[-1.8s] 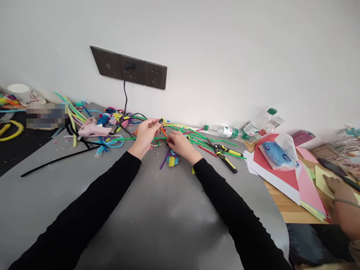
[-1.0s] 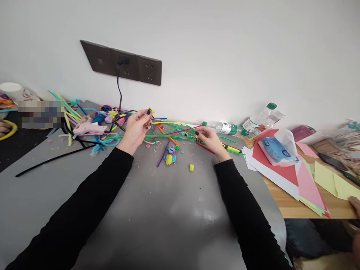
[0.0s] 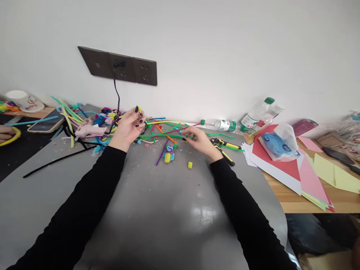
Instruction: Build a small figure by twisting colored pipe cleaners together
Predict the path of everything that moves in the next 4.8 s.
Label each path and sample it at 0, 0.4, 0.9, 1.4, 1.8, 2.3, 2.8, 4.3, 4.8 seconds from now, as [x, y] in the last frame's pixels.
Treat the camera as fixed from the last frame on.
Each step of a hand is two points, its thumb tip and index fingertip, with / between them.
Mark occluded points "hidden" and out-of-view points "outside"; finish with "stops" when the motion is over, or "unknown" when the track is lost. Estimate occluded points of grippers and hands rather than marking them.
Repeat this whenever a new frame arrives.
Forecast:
small yellow pipe cleaner piece: [139, 110] [145, 113] [146, 113] [148, 114] [148, 113] [169, 126] [175, 133] stops
left hand: [145, 106]/[139, 112] [151, 111]/[144, 115] [151, 111]/[144, 114] [151, 112]/[146, 114] [152, 113]/[147, 115] [171, 126]/[168, 127] [177, 132]/[173, 131] [177, 134]/[174, 135] [177, 133]/[175, 135]
right hand: [185, 139]/[181, 137] [189, 142]/[179, 139] [191, 141]/[185, 140] [184, 140]/[176, 142] [181, 141]/[178, 141] [186, 131]/[184, 130] [185, 129]/[186, 127] [182, 132]/[181, 130] [180, 133]/[179, 133]

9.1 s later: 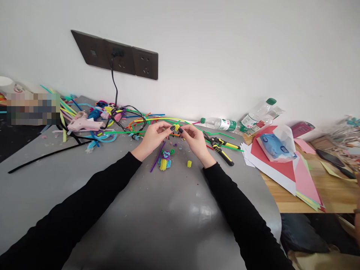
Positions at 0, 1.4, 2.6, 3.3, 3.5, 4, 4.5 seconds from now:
small yellow pipe cleaner piece: [176, 128] [173, 129] hidden [139, 118] [142, 120] stops
pink hot glue gun: [83, 124] [83, 124] [125, 77] [178, 144] [177, 145] stops
left hand: [178, 127]/[173, 129] [170, 129]/[168, 132] [176, 139]/[172, 142] [137, 118]/[136, 122] [140, 121]/[138, 124] stops

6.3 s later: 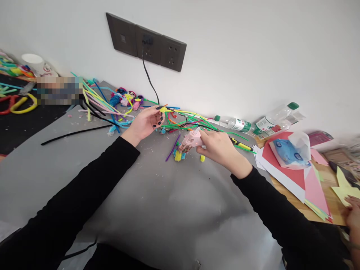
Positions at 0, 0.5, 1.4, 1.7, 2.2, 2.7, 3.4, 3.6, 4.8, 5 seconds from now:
small yellow pipe cleaner piece: [164, 110] [164, 109] [163, 109] [163, 109] [163, 109] [150, 102] [155, 169] [156, 160] [178, 155] [178, 155]
pink hot glue gun: [192, 140] [190, 138] [191, 138] [190, 138] [199, 127] [224, 63] [117, 106] [104, 111] stops
left hand: [162, 109]/[159, 112] [163, 109]/[159, 112] [162, 109]/[159, 112] [162, 110]/[159, 112] [161, 109]/[159, 112] [150, 95]/[145, 107] [153, 168]/[147, 171] [155, 159]/[149, 164] [174, 152]/[170, 158] [174, 152]/[170, 158]
right hand: [202, 145]/[199, 138] [201, 142]/[198, 138] [204, 142]/[200, 138] [203, 141]/[198, 138] [207, 134]/[207, 129] [211, 75]/[216, 80] unknown

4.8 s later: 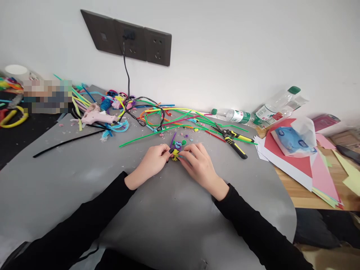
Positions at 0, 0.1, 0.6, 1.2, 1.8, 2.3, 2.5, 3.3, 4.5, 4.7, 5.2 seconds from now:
small yellow pipe cleaner piece: [175, 154] [175, 155] [175, 155] [177, 156] [177, 156] [177, 155] [177, 155] [213, 129] [182, 112] [180, 112] [197, 99]
purple, blue and green pipe cleaner figure: [177, 148] [177, 148] [177, 148] [177, 148] [177, 148] [177, 148] [178, 149] [215, 122] [182, 107] [180, 107] [198, 94]
short purple pipe cleaner: [173, 140] [173, 140] [173, 140] [173, 140] [173, 140] [173, 140] [173, 140] [165, 135] hidden hidden hidden
left hand: [171, 152]/[166, 158] [171, 152]/[167, 158] [167, 150]/[170, 152] [168, 158]/[174, 155] [168, 159]/[176, 153] [164, 153]/[172, 149] [165, 143]/[166, 144] [159, 141]/[159, 142] [189, 117]/[184, 117] [188, 118]/[182, 117] [186, 114]/[182, 125]
right hand: [181, 157]/[177, 157] [181, 157]/[177, 156] [181, 156]/[178, 156] [183, 156]/[178, 155] [184, 156]/[179, 156] [192, 149]/[185, 145] [191, 140]/[188, 140] [223, 114]/[224, 116] [186, 98]/[187, 96] [182, 107]/[179, 100] [197, 96]/[197, 91]

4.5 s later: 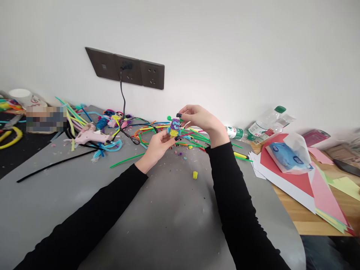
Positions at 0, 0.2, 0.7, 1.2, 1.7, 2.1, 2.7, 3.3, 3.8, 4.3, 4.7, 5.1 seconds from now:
small yellow pipe cleaner piece: [173, 133] [172, 133] [188, 121] [216, 107] [200, 112] [172, 127] [170, 128] [173, 130] [175, 135] [168, 127] stops
purple, blue and green pipe cleaner figure: [175, 127] [173, 128] [189, 115] [221, 103] [204, 106] [173, 121] [171, 122] [175, 125] [178, 130] [170, 122] stops
magenta pipe cleaner: [177, 138] [177, 138] [177, 138] [177, 138] [177, 138] hidden hidden hidden hidden hidden [183, 126] [201, 104]
left hand: [181, 138]/[177, 136] [180, 138]/[175, 136] [178, 135]/[175, 144] [175, 144]/[172, 151] [177, 141]/[176, 132] [175, 134]/[171, 130] [176, 132]/[171, 137] [179, 135]/[172, 141] [180, 139]/[175, 147] [174, 131]/[171, 140] stops
right hand: [178, 119]/[179, 117] [174, 128]/[172, 121] [189, 117]/[189, 112] [220, 102]/[224, 99] [203, 106]/[206, 103] [172, 118]/[172, 115] [170, 120]/[169, 116] [178, 119]/[179, 120] [193, 121]/[193, 120] [176, 140]/[172, 142] [191, 128]/[187, 128] [202, 102]/[199, 102]

